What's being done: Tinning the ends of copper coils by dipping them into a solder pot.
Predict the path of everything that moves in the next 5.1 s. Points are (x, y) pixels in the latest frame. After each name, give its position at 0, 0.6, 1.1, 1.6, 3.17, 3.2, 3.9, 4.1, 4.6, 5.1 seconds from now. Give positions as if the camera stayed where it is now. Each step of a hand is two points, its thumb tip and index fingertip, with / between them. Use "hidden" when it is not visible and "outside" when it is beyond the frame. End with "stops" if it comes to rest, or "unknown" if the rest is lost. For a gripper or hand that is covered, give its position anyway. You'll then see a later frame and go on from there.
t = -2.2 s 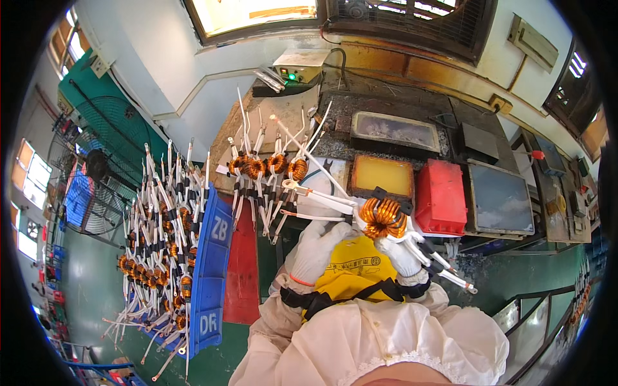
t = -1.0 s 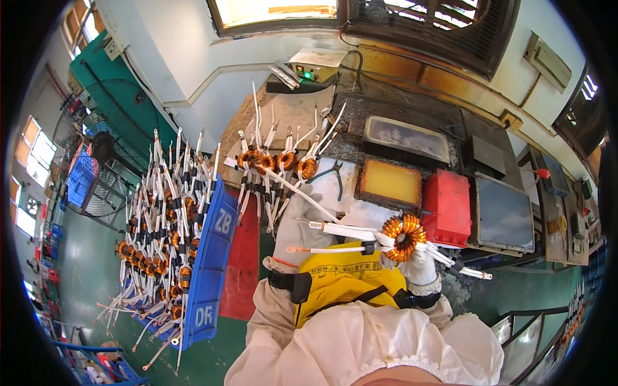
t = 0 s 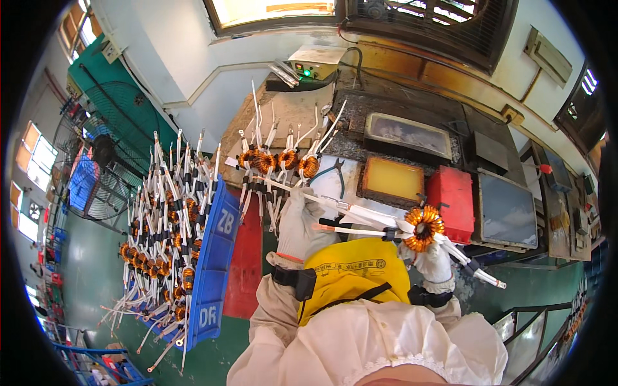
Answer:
copper toroidal coil with white leads: (423, 228) (438, 209) (442, 210) (446, 217) (442, 210) (441, 209) (437, 208) (436, 207) (437, 207) (455, 186)
left hand: (295, 191)/(307, 191) (399, 247)/(405, 261) (367, 209)/(374, 215) (346, 180)/(365, 180) (378, 213)/(382, 217) (377, 212)/(381, 216) (374, 209)/(378, 212) (373, 208)/(378, 214) (372, 209)/(377, 213) (392, 186)/(394, 193)
right hand: (436, 244)/(411, 222) (424, 216)/(430, 200) (440, 215)/(440, 212) (452, 226)/(447, 220) (430, 213)/(441, 211) (429, 212)/(440, 211) (429, 210)/(432, 210) (426, 209)/(432, 210) (427, 210)/(432, 212) (455, 188)/(448, 190)

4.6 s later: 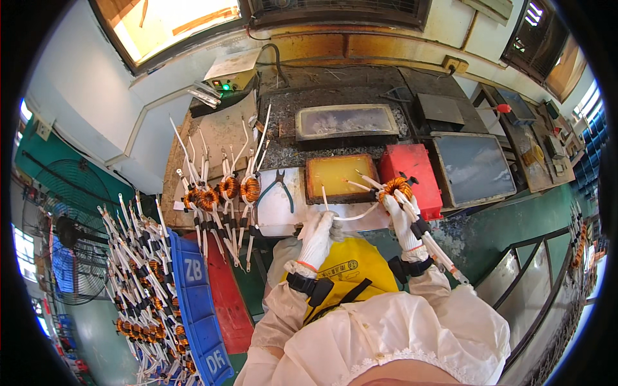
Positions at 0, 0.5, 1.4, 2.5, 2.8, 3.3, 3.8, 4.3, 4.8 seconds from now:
copper toroidal coil with white leads: (396, 191) (409, 166) (400, 138) stops
left hand: (328, 214)/(334, 216) (339, 187)/(344, 191) (350, 151)/(350, 155) (353, 149)/(353, 153) (350, 146)/(352, 151) (350, 145)/(351, 149) (347, 142)/(349, 149) (346, 143)/(349, 149) (342, 144)/(344, 149)
right hand: (386, 198)/(393, 196) (409, 168)/(402, 172) (405, 129)/(397, 135) (405, 128)/(398, 131) (404, 127)/(395, 131) stops

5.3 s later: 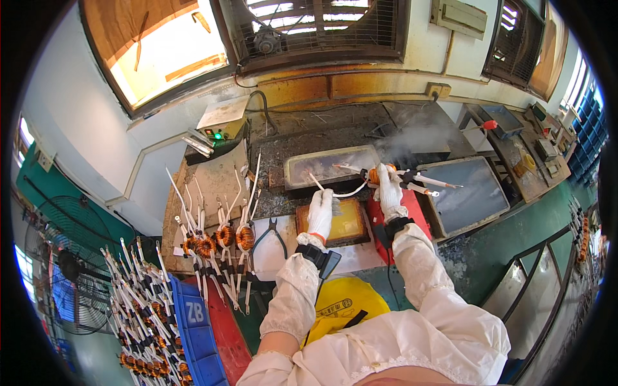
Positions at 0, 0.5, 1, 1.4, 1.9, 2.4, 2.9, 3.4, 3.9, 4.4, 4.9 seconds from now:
copper toroidal coil with white leads: (380, 176) (379, 174) (373, 170) (376, 167) (378, 167) (380, 168) (383, 167) (392, 168) (399, 171) (423, 192) (431, 222)
left hand: (329, 189)/(331, 192) (324, 189)/(327, 192) (319, 189)/(323, 192) (322, 187)/(327, 191) (323, 187)/(328, 191) (325, 187)/(330, 192) (327, 187)/(331, 191) (332, 188)/(338, 193) (337, 191)/(342, 195) (350, 190)/(363, 195) (403, 234)/(414, 239)
right hand: (383, 165)/(378, 169) (376, 166)/(374, 172) (364, 168)/(365, 174) (367, 167)/(368, 175) (368, 166)/(370, 174) (371, 166)/(371, 171) (373, 166)/(374, 173) (382, 166)/(385, 176) (390, 169)/(392, 179) (439, 186)/(427, 187) (450, 220)/(431, 212)

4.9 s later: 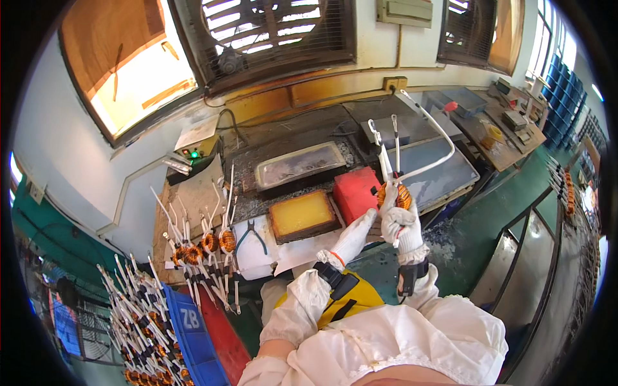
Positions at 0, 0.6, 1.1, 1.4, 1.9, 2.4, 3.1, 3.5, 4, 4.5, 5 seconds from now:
copper toroidal coil with white leads: (394, 197) (387, 207) (370, 205) (370, 206) (374, 211) (379, 218) (376, 222) (375, 223) (369, 209) (386, 226) (376, 220)
left hand: (370, 213)/(383, 218) (378, 212)/(392, 214) (363, 206)/(370, 202) (378, 217)/(373, 207) (381, 225)/(375, 216) (385, 232)/(378, 221) (383, 237)/(377, 222) (381, 236)/(375, 223) (365, 216)/(368, 226) (387, 239)/(382, 242) (373, 226)/(373, 238)
right hand: (412, 193)/(391, 188) (406, 210)/(397, 209) (397, 222)/(379, 228) (373, 239)/(376, 230) (419, 201)/(425, 184) (417, 198)/(417, 186) (446, 177)/(437, 162) (457, 172)/(460, 155) (460, 200)/(439, 194) (465, 161)/(461, 162) (446, 186)/(440, 190)

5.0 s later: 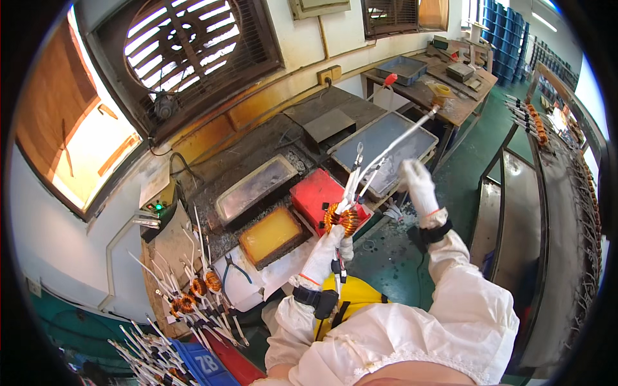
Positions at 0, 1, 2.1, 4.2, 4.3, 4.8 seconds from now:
copper toroidal coil with white leads: (341, 219) (302, 218) (200, 286) (184, 297) stops
left hand: (340, 227)/(344, 238) (313, 221)/(296, 220) (208, 283)/(195, 291) outside outside outside
right hand: (404, 162)/(400, 167) (314, 203)/(314, 191) (319, 202)/(316, 200) (323, 191)/(319, 189) (324, 188)/(319, 187) (325, 185)/(320, 183)

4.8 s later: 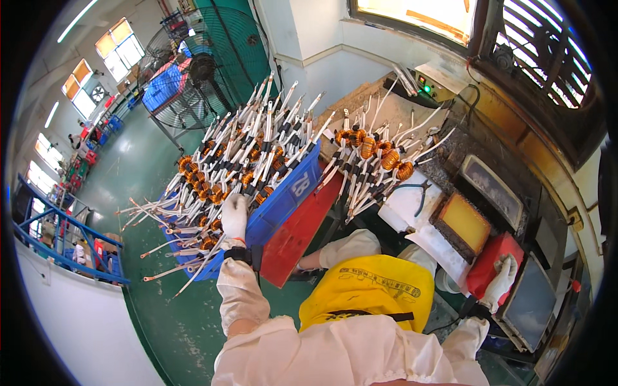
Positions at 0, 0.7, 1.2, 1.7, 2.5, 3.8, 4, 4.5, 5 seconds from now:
copper toroidal coil with white leads: (241, 206) (239, 211) (235, 182) (424, 253) (466, 263) (462, 264) (458, 267) (463, 270) (464, 273)
left hand: (241, 198)/(239, 195) (248, 216)/(238, 213) (232, 185)/(223, 184) (408, 257)/(418, 244) (408, 230)/(412, 220) (412, 211)/(422, 212) (412, 205)/(419, 208) (401, 209)/(409, 209) (384, 181)/(395, 183)
right hand: (509, 260)/(508, 254) (509, 262)/(509, 256) (507, 260)/(507, 255) (412, 268)/(416, 252) (451, 279)/(449, 252) (431, 274)/(444, 257) (429, 279)/(442, 258) (441, 284)/(449, 267) (449, 293)/(449, 274)

